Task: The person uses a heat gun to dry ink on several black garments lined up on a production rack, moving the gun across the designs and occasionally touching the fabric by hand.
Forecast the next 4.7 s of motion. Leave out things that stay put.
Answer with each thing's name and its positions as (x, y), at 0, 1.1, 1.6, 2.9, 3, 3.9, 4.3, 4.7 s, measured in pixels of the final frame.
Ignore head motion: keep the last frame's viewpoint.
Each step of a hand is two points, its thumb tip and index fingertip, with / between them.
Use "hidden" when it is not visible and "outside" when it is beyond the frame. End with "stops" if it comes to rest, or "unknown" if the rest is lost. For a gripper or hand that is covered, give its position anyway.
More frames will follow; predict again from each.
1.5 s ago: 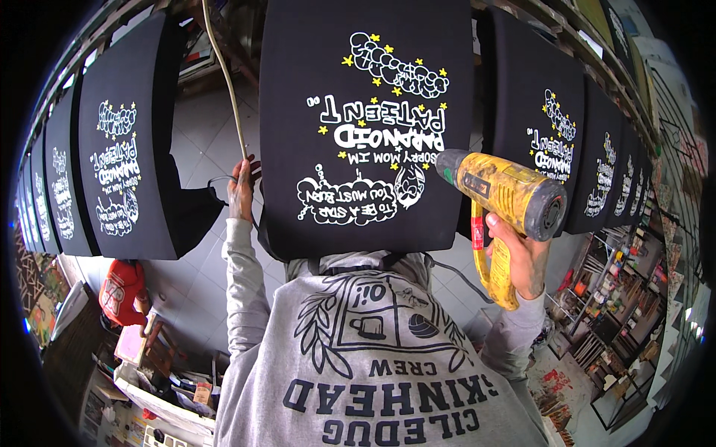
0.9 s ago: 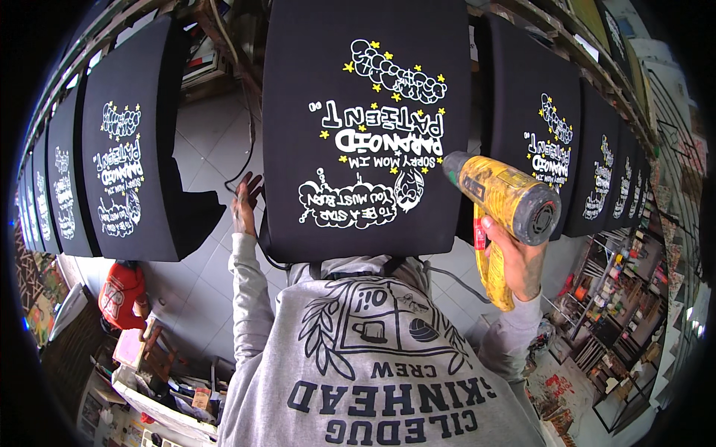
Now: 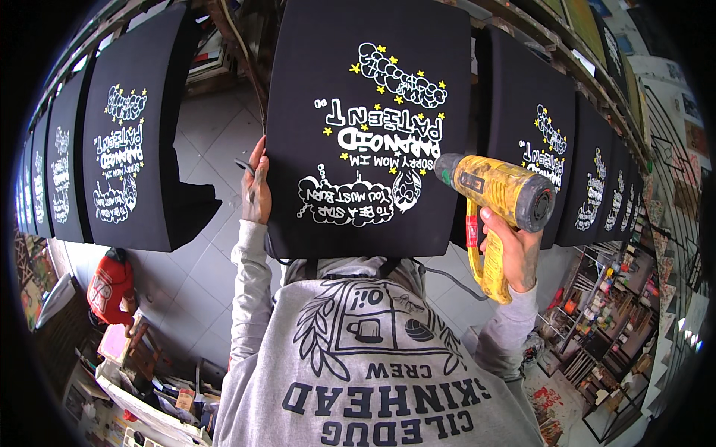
yellow heat gun: (497, 188) (481, 197) (479, 198) (453, 192) (451, 193) (433, 176) (399, 166) (389, 161)
power cord: (245, 167) (251, 158) (252, 157) (250, 155) stops
left hand: (262, 156)/(260, 137) (271, 149)/(270, 136) (270, 150)/(269, 133) (269, 148)/(267, 132) (270, 148)/(268, 132) (273, 146)/(272, 131) stops
right hand: (486, 212)/(492, 195) (467, 223)/(476, 204) (471, 224)/(479, 206) (436, 224)/(448, 200) (439, 225)/(450, 201) (420, 214)/(429, 188) (394, 208)/(402, 174) (389, 203)/(394, 171)

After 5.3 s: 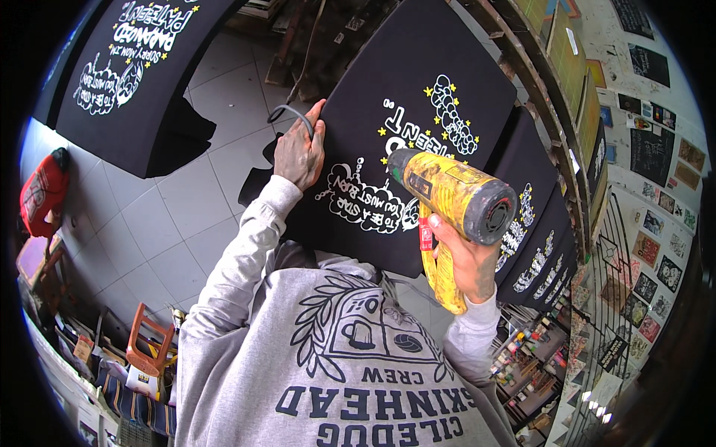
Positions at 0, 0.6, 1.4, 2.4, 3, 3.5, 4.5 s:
yellow heat gun: (450, 189) (452, 158) (453, 150) (472, 159) (479, 175) (474, 173) (484, 171)
power cord: (290, 108) (288, 109) (288, 109) (300, 114) (332, 127) stops
left hand: (319, 122)/(321, 101) (319, 122)/(320, 102) (321, 122)/(320, 99) (333, 140)/(338, 104) (363, 180)/(387, 142) stops
right hand: (434, 225)/(444, 200) (439, 191)/(448, 168) (438, 184)/(446, 160) (464, 189)/(470, 167) (463, 203)/(471, 185) (457, 201)/(465, 182) (473, 197)/(480, 180)

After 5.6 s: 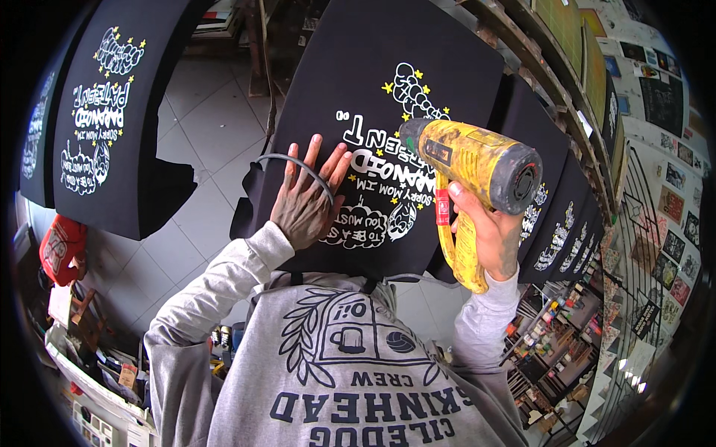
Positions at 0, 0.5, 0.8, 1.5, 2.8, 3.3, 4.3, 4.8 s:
yellow heat gun: (470, 159) (473, 165) (478, 155) (482, 137) (490, 155) (497, 164) (505, 185) (514, 188)
right hand: (454, 194)/(463, 169) (460, 198)/(469, 172) (460, 189)/(469, 164) (468, 168)/(474, 144) (477, 186)/(487, 162) (487, 191)/(493, 174) (492, 210)/(497, 198) (501, 208)/(505, 198)

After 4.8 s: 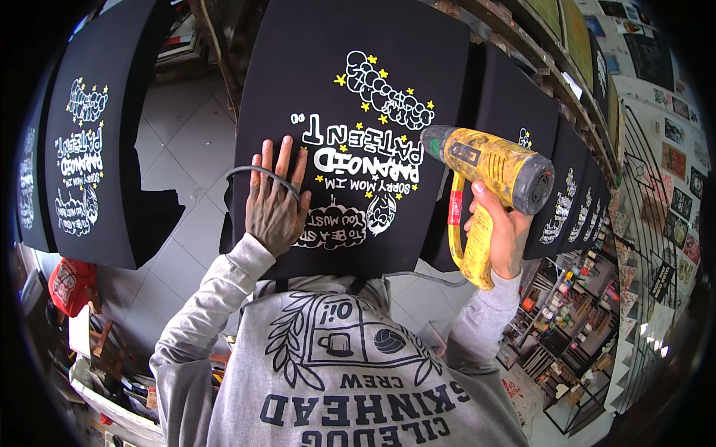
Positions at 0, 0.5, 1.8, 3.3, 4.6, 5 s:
yellow heat gun: (490, 163) (493, 166) (504, 127) (513, 127) stops
power cord: hidden hidden (263, 170) (191, 197) (218, 192) (218, 192)
right hand: (477, 187)/(483, 176) (485, 186)/(490, 176) (499, 149)/(502, 141) (506, 148)/(506, 143) stops

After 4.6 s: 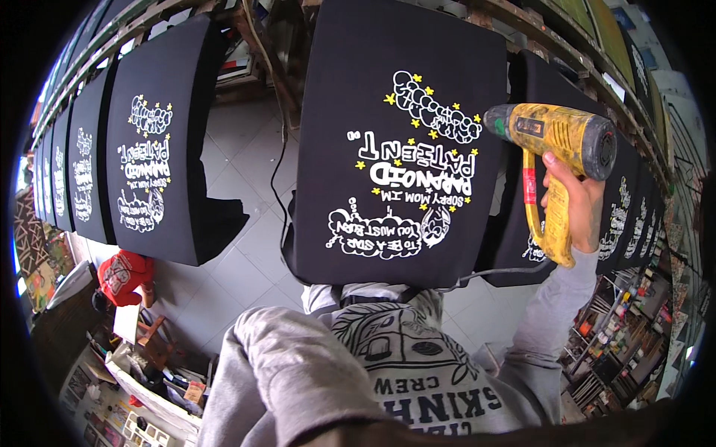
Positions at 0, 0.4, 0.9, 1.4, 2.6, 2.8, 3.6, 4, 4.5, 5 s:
yellow heat gun: (550, 134) (551, 132) (546, 134) (552, 130) (547, 132) (545, 122) (549, 116) (546, 116) (545, 109) (544, 109)
power cord: (275, 190) (275, 190) (275, 190) (275, 190) (257, 159) (242, 207) (270, 232) (281, 214) (284, 212) (288, 211)
left hand: (526, 338)/(541, 343) (519, 329)/(534, 334) (506, 334)/(525, 334) (479, 352)/(509, 343) (264, 177)/(269, 182) (249, 230)/(256, 234) (274, 247)/(282, 251) (281, 229)/(282, 225) (282, 228)/(285, 223) (335, 218)/(289, 221)
right hand: (550, 150)/(550, 150) (548, 152)/(548, 151) (544, 157)/(544, 156) (546, 151)/(548, 148) (544, 157)/(545, 144) (542, 151)/(542, 134) (548, 151)/(543, 131) (549, 143)/(544, 124) (543, 137)/(540, 122) (546, 134)/(545, 116)

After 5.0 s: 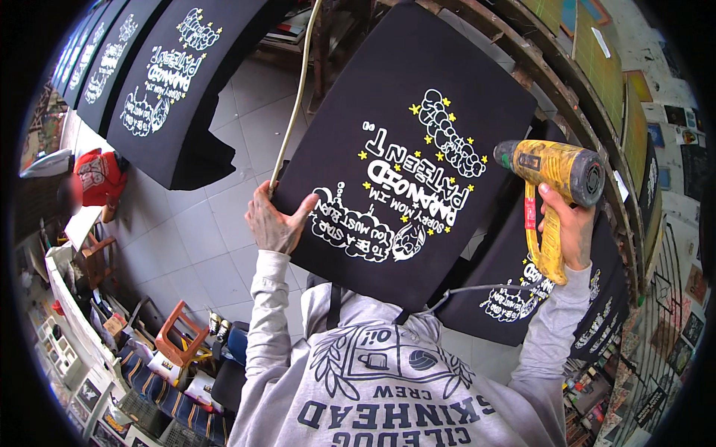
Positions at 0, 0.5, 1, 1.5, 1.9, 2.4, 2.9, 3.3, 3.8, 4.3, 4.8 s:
yellow heat gun: (549, 168) (546, 167) (546, 162) (544, 161) (548, 157) (541, 158) (543, 171) (536, 151) (535, 149) (526, 142) (509, 115)
power cord: (275, 173) (283, 169) (283, 167) (282, 168) (282, 167) (282, 167) (276, 146) (293, 110) (316, 88) stops
left hand: (315, 199)/(271, 185) (330, 200)/(275, 178) (326, 200)/(274, 176) (327, 198)/(273, 176) (322, 195)/(273, 176) (291, 181)/(275, 179) (269, 157)/(271, 165) (294, 116)/(288, 124) (309, 97)/(303, 115) (312, 95)/(306, 117) (316, 95)/(310, 120)
right hand: (544, 189)/(548, 175) (544, 187)/(549, 172) (546, 181)/(551, 167) (542, 181)/(547, 168) (544, 176)/(549, 164) (538, 183)/(542, 168) (540, 191)/(544, 175) (529, 174)/(533, 158) (528, 175)/(532, 156) (523, 163)/(526, 149) (505, 143)/(508, 124)

